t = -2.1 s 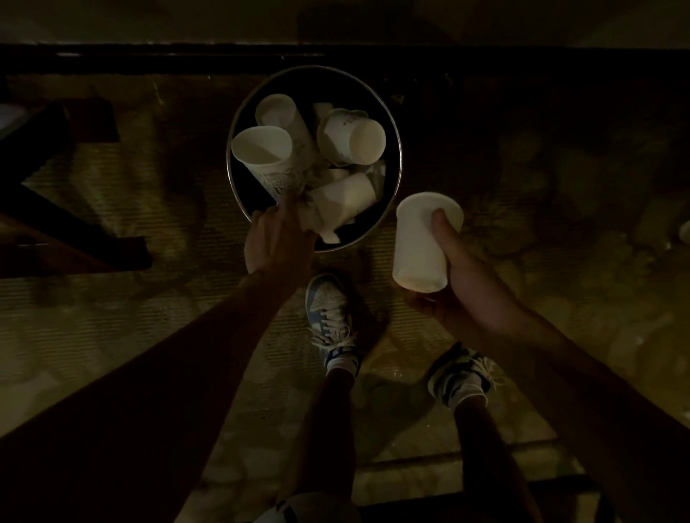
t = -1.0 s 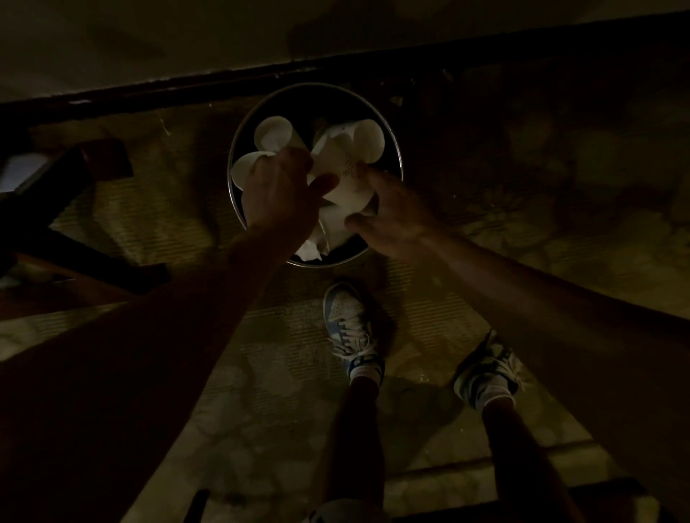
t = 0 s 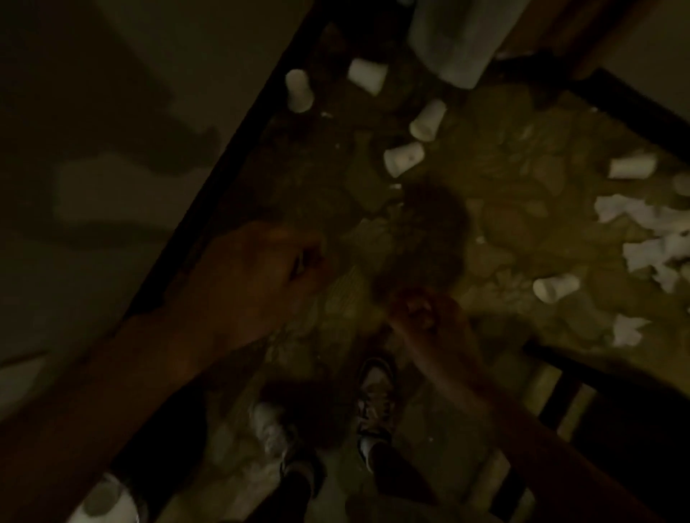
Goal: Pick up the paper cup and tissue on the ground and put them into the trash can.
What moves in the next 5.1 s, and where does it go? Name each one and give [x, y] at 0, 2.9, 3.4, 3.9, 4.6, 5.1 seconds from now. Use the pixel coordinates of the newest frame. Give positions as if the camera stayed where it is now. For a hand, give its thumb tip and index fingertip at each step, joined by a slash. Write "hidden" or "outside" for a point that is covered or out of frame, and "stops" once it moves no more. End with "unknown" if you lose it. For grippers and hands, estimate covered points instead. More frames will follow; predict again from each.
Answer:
plain white paper cup: [368, 75] [368, 75] [333, 108] [274, 163] [61, 473] [10, 519]
paper cup with smiley face: [428, 121] hidden hidden [309, 205] [132, 465] outside
paper cup with black cartoon logo: [403, 160] hidden hidden [315, 259] outside outside

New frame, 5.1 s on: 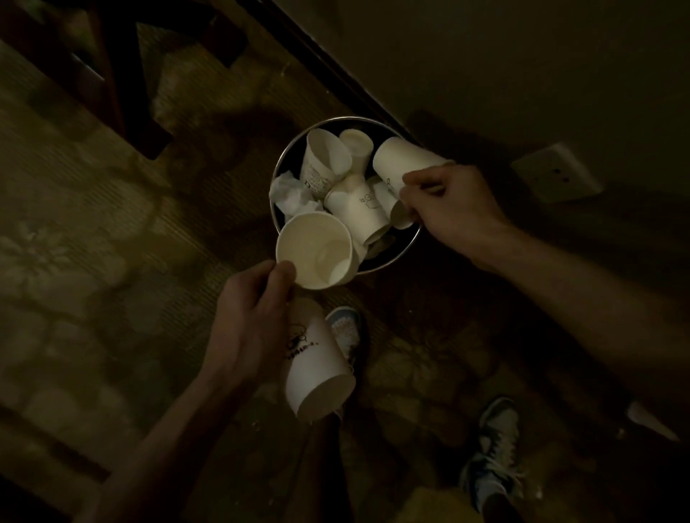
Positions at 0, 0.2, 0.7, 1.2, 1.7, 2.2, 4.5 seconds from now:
plain white paper cup: [408, 165] [395, 166] [375, 179] [383, 158] [383, 158] [383, 158] hidden
paper cup with smiley face: [317, 250] [298, 248] [276, 236] [360, 245] [445, 206] [395, 204] hidden
paper cup with black cartoon logo: [314, 362] [296, 358] [274, 335] [316, 346] [331, 315] [318, 323] hidden
left hand: [286, 256]/[295, 291] [267, 254]/[282, 289] [248, 242]/[261, 275] [327, 248]/[327, 281] [326, 218]/[331, 254] [306, 234]/[312, 269] outside
right hand: [401, 185]/[399, 172] [392, 175]/[389, 195] [350, 155]/[349, 170] [388, 231]/[365, 243] [438, 213]/[476, 181] [384, 231]/[412, 183] outside

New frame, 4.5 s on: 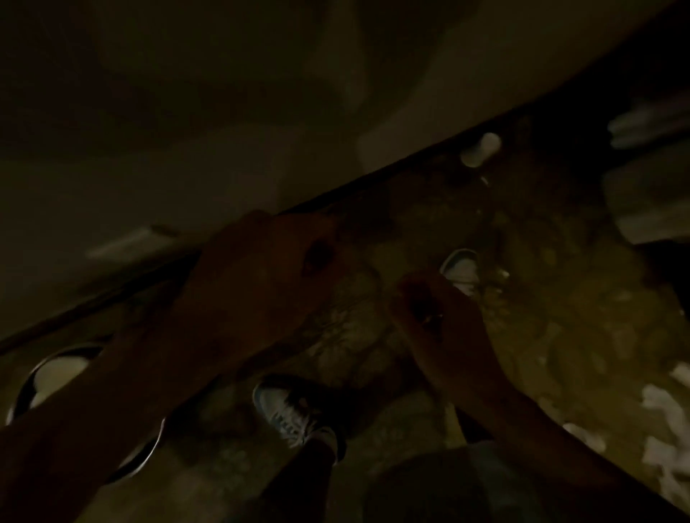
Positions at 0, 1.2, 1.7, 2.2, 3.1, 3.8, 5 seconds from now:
paper cup with dense black lettering: [481, 150] hidden hidden [463, 286] [590, 387] [553, 356] [557, 358]
white paper cup with small logo: [584, 437] [584, 437] [584, 437] [584, 437] [584, 437] [584, 437] [654, 423]

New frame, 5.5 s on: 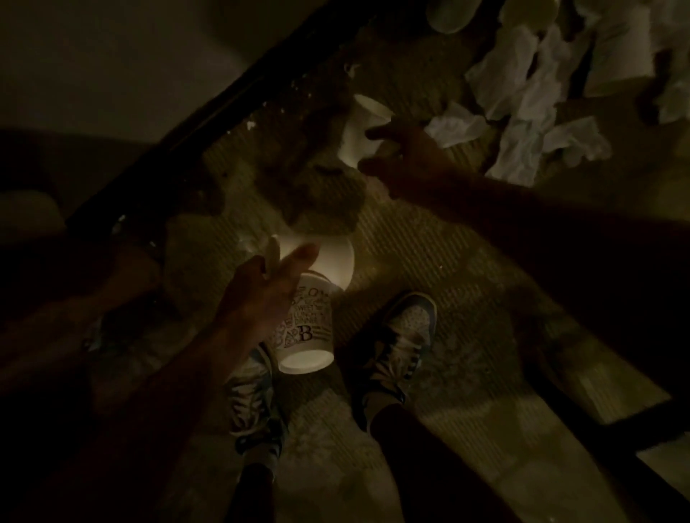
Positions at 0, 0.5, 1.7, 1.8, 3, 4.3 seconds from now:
paper cup with dense black lettering: [305, 324] [313, 347] outside outside outside outside
white paper cup with small logo: [313, 259] [325, 287] outside outside outside outside
white paper cup with small text: [364, 132] [372, 183] outside outside outside outside
left hand: [317, 242]/[291, 271] [325, 281]/[310, 295] outside outside outside outside
right hand: [359, 155]/[368, 130] [339, 340]/[364, 321] outside outside outside outside

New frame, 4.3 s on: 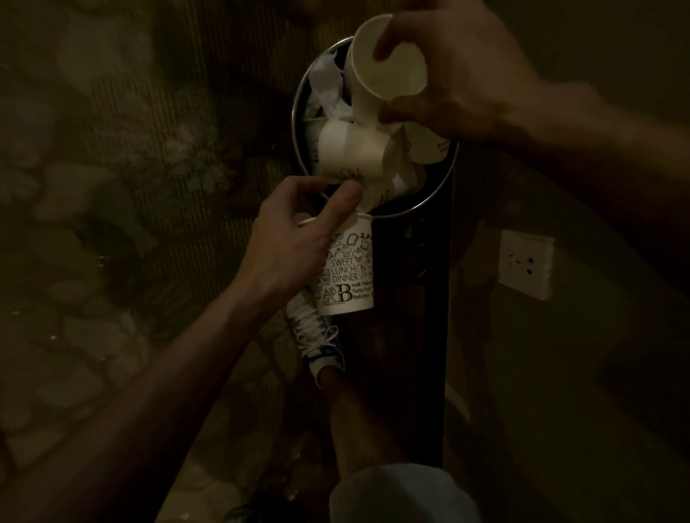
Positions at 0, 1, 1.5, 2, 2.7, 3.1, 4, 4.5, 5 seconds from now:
paper cup with dense black lettering: [343, 264] [426, 197] [410, 174] [392, 197] hidden hidden hidden hidden hidden
white paper cup with small logo: [386, 67] [385, 101] [385, 101] [385, 101] hidden hidden hidden hidden hidden
left hand: [353, 182]/[334, 177] [419, 179]/[399, 128] [392, 193]/[405, 154] [359, 209]/[338, 199] outside outside outside outside outside
right hand: [377, 105]/[383, 34] [452, 196]/[442, 190] [428, 186]/[429, 180] [385, 255]/[396, 260] outside outside outside outside outside

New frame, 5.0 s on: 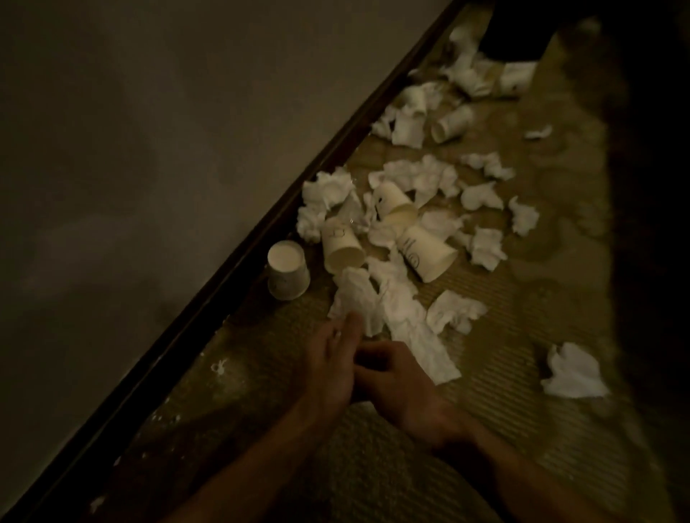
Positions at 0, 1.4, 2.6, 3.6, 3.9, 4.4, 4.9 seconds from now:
curved white tissue: hidden [411, 371] [406, 339] [352, 328] [352, 310] [339, 341] hidden
long white tissue: [425, 347] [404, 362] hidden hidden hidden hidden hidden
crumpled white tissue: [575, 372] [575, 372] [419, 387] [372, 384] [363, 366] [344, 371] outside
small crumpled white tissue: [455, 312] [455, 312] [455, 312] [357, 325] [351, 312] [338, 339] outside
paper cup with smiley face: [427, 253] [427, 253] [427, 253] [427, 253] [427, 249] [445, 286] hidden
left hand: [353, 312]/[365, 324] [413, 318]/[437, 347] [419, 316]/[439, 338] [369, 317]/[364, 310] [368, 291]/[370, 296] [333, 268]/[346, 290] unknown
right hand: [336, 362]/[325, 364] [425, 321]/[395, 346] [452, 306]/[399, 331] [376, 311]/[356, 339] [436, 244]/[441, 257] [445, 285]/[450, 295] unknown

